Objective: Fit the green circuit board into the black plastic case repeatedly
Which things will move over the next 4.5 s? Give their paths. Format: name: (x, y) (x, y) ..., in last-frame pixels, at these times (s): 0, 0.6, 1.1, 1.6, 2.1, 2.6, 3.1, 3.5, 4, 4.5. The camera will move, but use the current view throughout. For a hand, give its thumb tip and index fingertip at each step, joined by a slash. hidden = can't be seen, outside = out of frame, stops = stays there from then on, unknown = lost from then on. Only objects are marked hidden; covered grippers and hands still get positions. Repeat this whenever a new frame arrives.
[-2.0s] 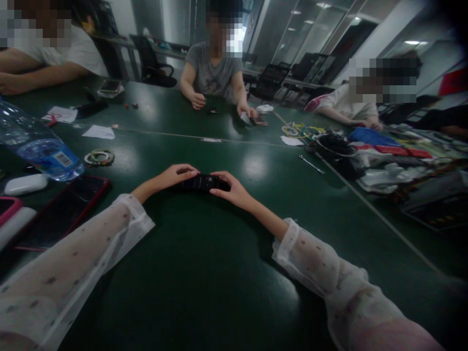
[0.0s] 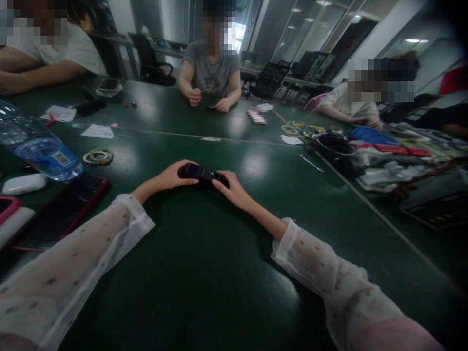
black plastic case: (203, 175) (203, 175) (203, 176) (203, 176) (203, 176) (225, 159) (223, 167) (224, 167) (224, 168) (222, 162)
right hand: (213, 182)/(213, 175) (211, 188)/(212, 169) (211, 188)/(212, 171) (212, 188)/(211, 171) (212, 187)/(212, 171) (227, 172)/(236, 157) (226, 176)/(232, 163) (225, 177)/(234, 162) (226, 178)/(233, 164) (225, 174)/(234, 159)

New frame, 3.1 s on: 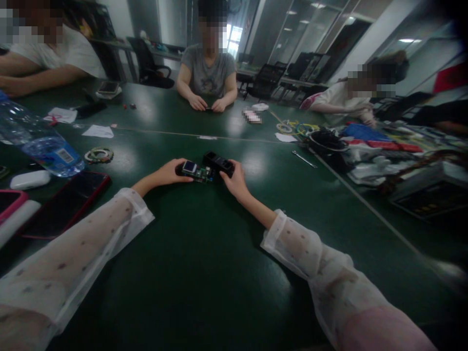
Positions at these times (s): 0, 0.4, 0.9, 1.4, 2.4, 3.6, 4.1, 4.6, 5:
black plastic case: (219, 164) (219, 163) (219, 164) (216, 157) (200, 173) (198, 176) stops
left hand: (190, 180)/(193, 166) (189, 181)/(193, 166) (190, 181)/(193, 166) (191, 181)/(192, 166) (191, 166)/(194, 160) stops
right hand: (221, 172)/(227, 159) (221, 173)/(229, 158) (221, 174)/(228, 160) (219, 169)/(228, 155) (207, 185)/(207, 167) (204, 189)/(204, 170) stops

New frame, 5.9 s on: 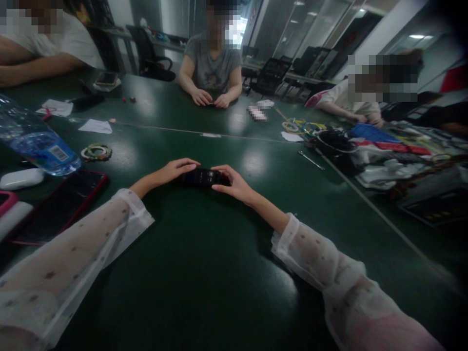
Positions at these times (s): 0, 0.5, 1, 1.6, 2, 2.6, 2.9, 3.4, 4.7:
black plastic case: (205, 177) (205, 178) (205, 177) (205, 176) (206, 177) (206, 175) (212, 166) (220, 158) (225, 164)
left hand: (196, 166)/(200, 166) (196, 166)/(200, 165) (196, 164)/(199, 167) (194, 164)/(199, 167) (195, 163)/(199, 167) (193, 158)/(198, 169) (188, 155)/(196, 165) (195, 180)/(198, 166) (200, 182)/(199, 161)
right hand: (213, 189)/(212, 171) (213, 188)/(212, 170) (212, 187)/(211, 169) (212, 188)/(211, 169) (211, 188)/(211, 170) (211, 186)/(213, 171) (217, 178)/(222, 163) (224, 175)/(236, 160) (225, 174)/(235, 158)

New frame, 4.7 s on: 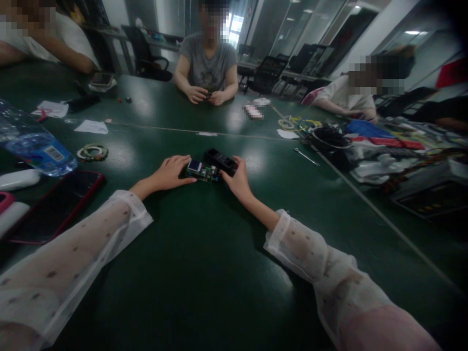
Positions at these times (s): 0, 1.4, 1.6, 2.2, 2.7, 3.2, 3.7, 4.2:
black plastic case: (221, 162) (207, 163) (204, 166) (199, 172) stops
left hand: (196, 180)/(195, 159) (194, 184)/(191, 149) (194, 185)/(191, 150) (196, 182)/(193, 158) stops
right hand: (221, 172)/(231, 156) (214, 174)/(218, 160) (211, 180)/(213, 164) (207, 185)/(205, 167) (206, 183)/(208, 162) stops

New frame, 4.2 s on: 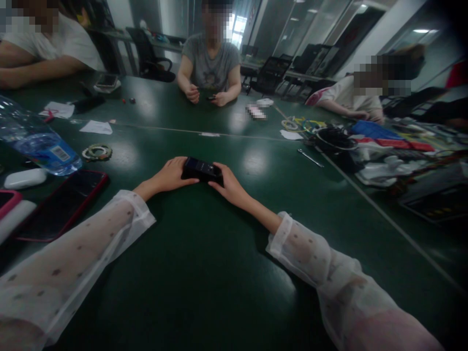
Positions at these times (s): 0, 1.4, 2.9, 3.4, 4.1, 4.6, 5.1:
black plastic case: (203, 172) (203, 172) (204, 171) (221, 154) (222, 162) stops
right hand: (210, 183)/(211, 163) (209, 183)/(211, 166) (210, 181)/(213, 165) (222, 168)/(233, 155) (222, 172)/(236, 151) (224, 171)/(232, 155) (223, 173)/(230, 159)

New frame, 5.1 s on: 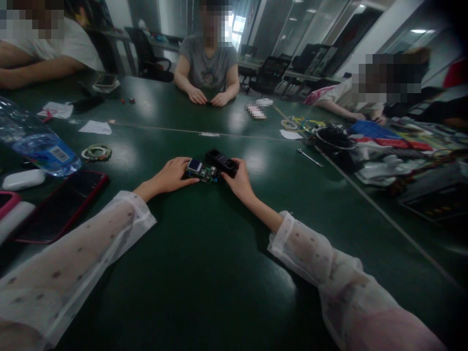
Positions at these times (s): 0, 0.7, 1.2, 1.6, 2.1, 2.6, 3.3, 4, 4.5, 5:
black plastic case: (222, 163) (211, 163) (203, 173) (203, 172) (203, 172) (203, 172) (203, 172) (204, 172) (218, 155) (227, 160)
left hand: (199, 181)/(197, 163) (199, 181)/(197, 163) (196, 184)/(194, 153) (198, 183)/(194, 160) (198, 182)/(194, 160) (198, 182)/(193, 160) (198, 182)/(193, 161) (197, 182)/(194, 153) (198, 182)/(196, 163) (199, 181)/(197, 163)
right hand: (223, 173)/(230, 159) (214, 176)/(222, 157) (211, 184)/(212, 166) (211, 184)/(212, 166) (211, 184)/(212, 166) (210, 184)/(212, 166) (210, 184)/(211, 164) (210, 183)/(212, 165) (221, 170)/(232, 150) (229, 171)/(236, 156)

